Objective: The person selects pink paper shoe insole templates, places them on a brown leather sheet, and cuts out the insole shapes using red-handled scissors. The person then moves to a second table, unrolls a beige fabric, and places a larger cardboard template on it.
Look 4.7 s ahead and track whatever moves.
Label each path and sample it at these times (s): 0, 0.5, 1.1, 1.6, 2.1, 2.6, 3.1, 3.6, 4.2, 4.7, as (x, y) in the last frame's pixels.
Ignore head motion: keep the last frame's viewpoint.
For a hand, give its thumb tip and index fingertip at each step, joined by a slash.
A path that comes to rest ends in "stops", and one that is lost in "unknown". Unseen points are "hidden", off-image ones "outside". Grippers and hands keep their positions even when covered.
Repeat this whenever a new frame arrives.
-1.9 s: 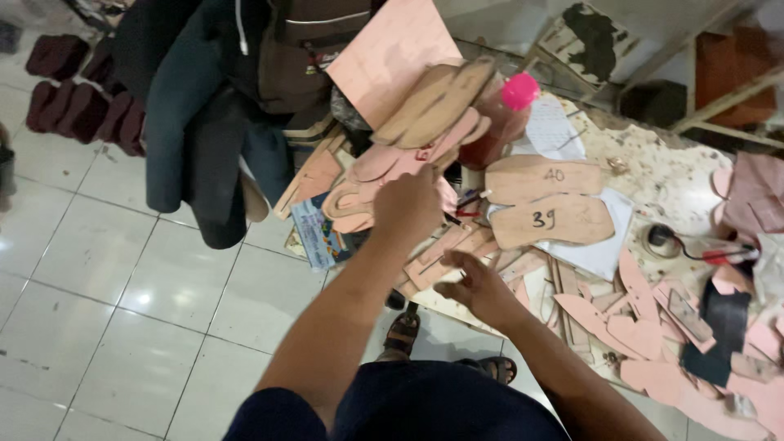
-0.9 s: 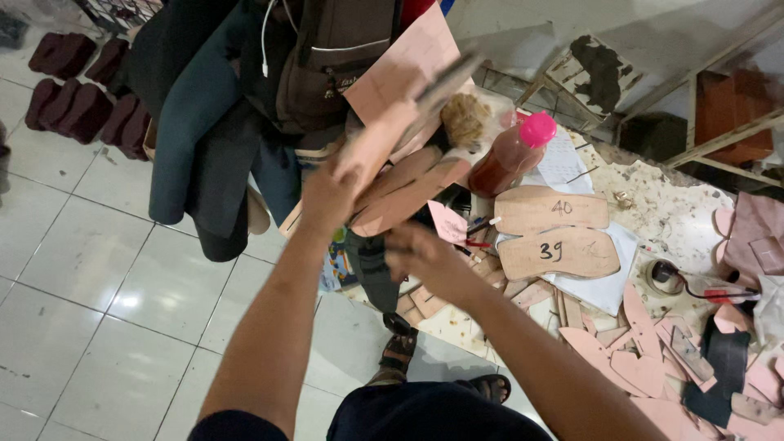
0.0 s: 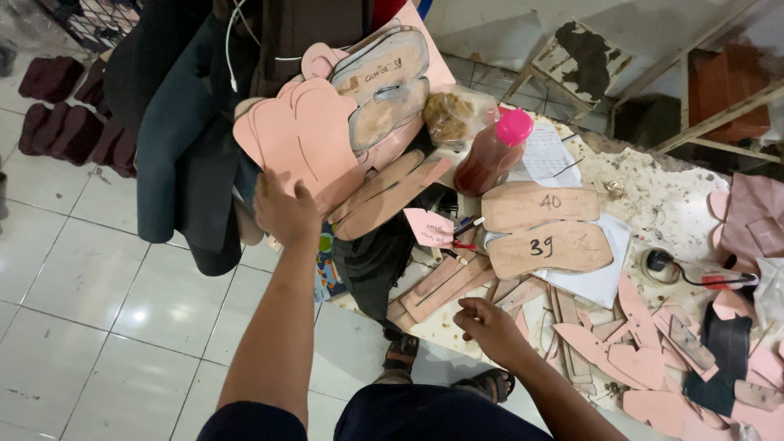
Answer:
pink paired insole template with red print: (312, 141) (317, 142) (333, 135) (410, 248) (417, 245) (348, 238) (391, 273) (508, 265) (459, 266) (453, 266)
pink paired insole template with drawn outlines: (300, 141) (299, 145) (315, 138) (393, 238) (404, 235) (518, 204) (420, 260) (513, 259) (461, 260) (458, 257)
pink insole template marked KOMA: (282, 147) (281, 154) (291, 152) (291, 152) (291, 152) (291, 152) (291, 152) (297, 153) (412, 231) (480, 261)
left hand: (298, 184)/(268, 169) (297, 131)/(248, 121) (315, 177)/(310, 180) (344, 244)/(331, 217) (355, 247)/(371, 242) (310, 258)/(319, 247) (340, 285)/(355, 278) (266, 162)/(232, 152) (401, 273)/(404, 261) (319, 219)/(289, 202)
right hand: (458, 318)/(460, 305) (461, 316)/(463, 305) (472, 302)/(468, 295) (463, 289)/(463, 290) (498, 291)/(489, 282) (554, 280)/(548, 282) (479, 317)/(474, 308) (555, 323)/(549, 308) (514, 310)/(509, 295) (523, 307)/(520, 307)

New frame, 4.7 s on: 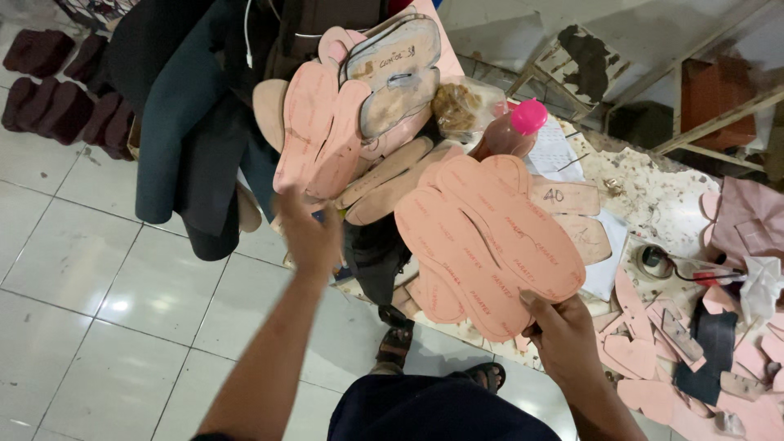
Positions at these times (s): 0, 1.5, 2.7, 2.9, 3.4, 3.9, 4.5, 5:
pink paired insole template with center slit: (320, 130) (652, 409) outside outside outside outside outside outside
pink paired insole template with red print: (463, 251) (484, 240) hidden hidden hidden hidden hidden hidden
pink paired insole template with drawn outlines: (468, 243) (492, 238) hidden hidden hidden hidden hidden hidden
left hand: (327, 202)/(297, 184) (579, 385)/(592, 353) outside outside outside outside outside outside
right hand: (528, 294)/(525, 295) outside outside outside outside outside outside outside

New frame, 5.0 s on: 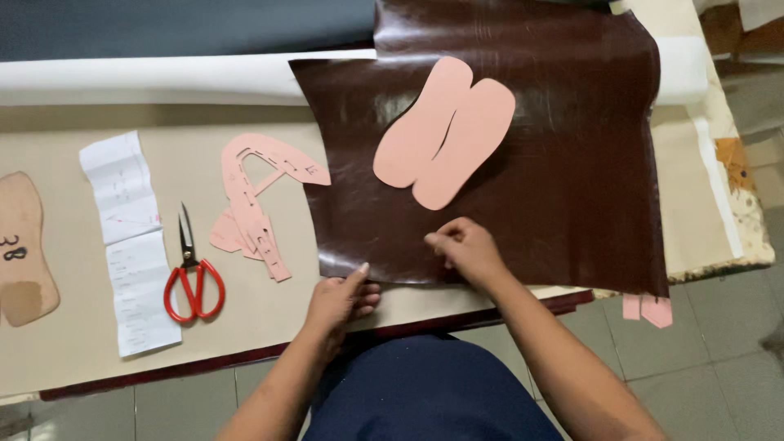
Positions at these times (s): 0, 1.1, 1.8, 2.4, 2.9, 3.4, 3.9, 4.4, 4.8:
pink paired insole template with center slit: (446, 132) (446, 132) (446, 132) (425, 134) (438, 229) (406, 234) (391, 232) stops
left hand: (363, 267)/(371, 286) (348, 263)/(335, 243) (336, 246)/(337, 257) (330, 248)/(331, 263) (330, 258)/(320, 245) (344, 276)/(340, 245) (331, 284)/(331, 261) (329, 280)/(328, 253) (330, 280)/(324, 258)
right hand: (431, 233)/(438, 233) (425, 280)/(440, 256) (475, 240)/(498, 252) (475, 156)/(489, 154) (465, 185)/(471, 169) (451, 231)/(471, 221) (472, 258)/(479, 252) (477, 269)/(475, 260) (465, 271)/(474, 253)

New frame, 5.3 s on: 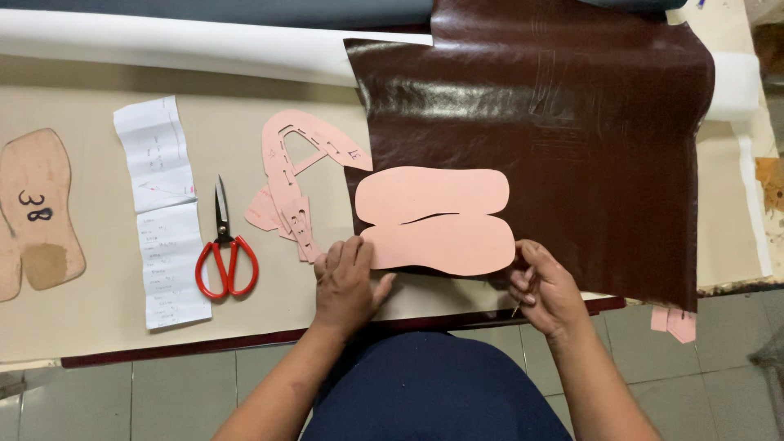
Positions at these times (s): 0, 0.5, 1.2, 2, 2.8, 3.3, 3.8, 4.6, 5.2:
pink paired insole template with center slit: (435, 220) (419, 205) (436, 226) (459, 219) (434, 223) stops
left hand: (383, 278)/(370, 244) (427, 281)/(427, 290) (364, 258)/(358, 238) (380, 262)/(382, 243) (368, 265)/(360, 241) (363, 266)/(359, 246) (361, 265)/(357, 249) (362, 263)/(350, 245) (361, 264)/(357, 249)
right hand: (526, 245)/(514, 248) (454, 263)/(453, 261) (489, 260)/(501, 240) (502, 261)/(475, 268) (505, 244)/(505, 236) (498, 267)/(503, 249) (501, 267)/(501, 244) stops

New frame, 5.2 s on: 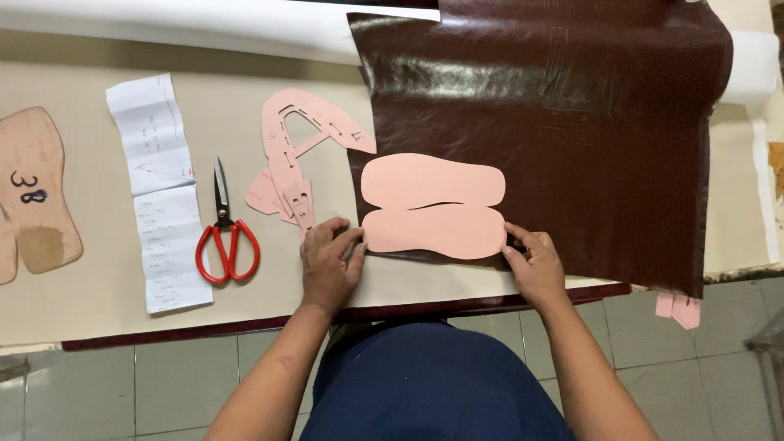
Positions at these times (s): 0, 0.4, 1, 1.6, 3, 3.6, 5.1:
left hand: (364, 249)/(360, 234) (364, 248)/(358, 230) (362, 249)/(358, 231) (406, 263)/(412, 254) (461, 281)/(467, 268) (458, 270)/(455, 251) (444, 272)/(447, 248)
right hand: (505, 250)/(506, 226) (504, 249)/(506, 226) (503, 251)/(505, 229) (503, 252)/(506, 229) (386, 251)/(386, 250) (391, 208)/(395, 206) (518, 186)/(520, 185)

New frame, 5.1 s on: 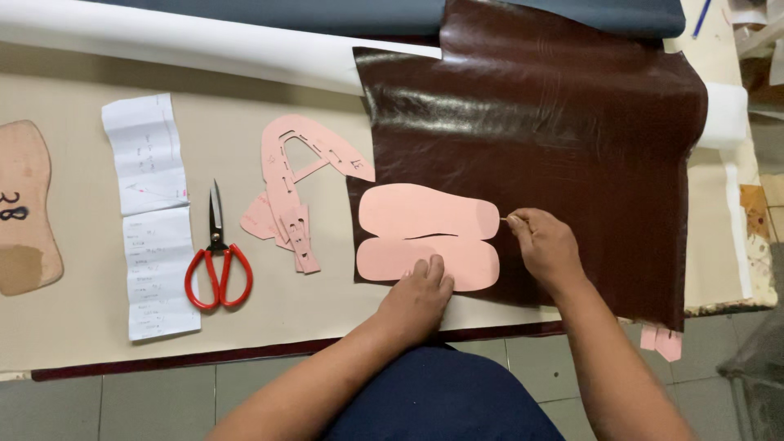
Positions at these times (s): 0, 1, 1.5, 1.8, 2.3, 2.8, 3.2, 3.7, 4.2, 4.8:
pink paired insole template with center slit: (428, 236) (427, 236) (429, 235) (430, 237) (430, 238) (430, 237) (428, 236) (421, 242) (228, 135) (232, 161)
red-handled scissors: (218, 256) (218, 256) (218, 256) (218, 256) (218, 256) (218, 256) (218, 256) (218, 256) (218, 256) (230, 275)
thin yellow marking stick: (507, 219) (504, 283) (473, 265) (455, 254) (425, 237) (447, 238) (466, 238) (510, 274) (392, 214) (328, 214)
left hand: (437, 301)/(441, 277) (436, 292)/(442, 282) (447, 242)/(435, 260) (436, 252)/(433, 263) (420, 290)/(436, 267) (419, 290)/(435, 266) (416, 286)/(435, 263) (358, 259)/(348, 237) (194, 208)/(162, 195) (231, 251)/(222, 247)
right hand: (512, 218)/(513, 217) (504, 288)/(507, 284) (426, 292)/(424, 284) (419, 287)/(418, 286) (442, 239)/(439, 236) (455, 234)/(460, 233) (469, 237)/(472, 236) (509, 260)/(494, 265) (392, 226)/(386, 216) (338, 228)/(346, 216)

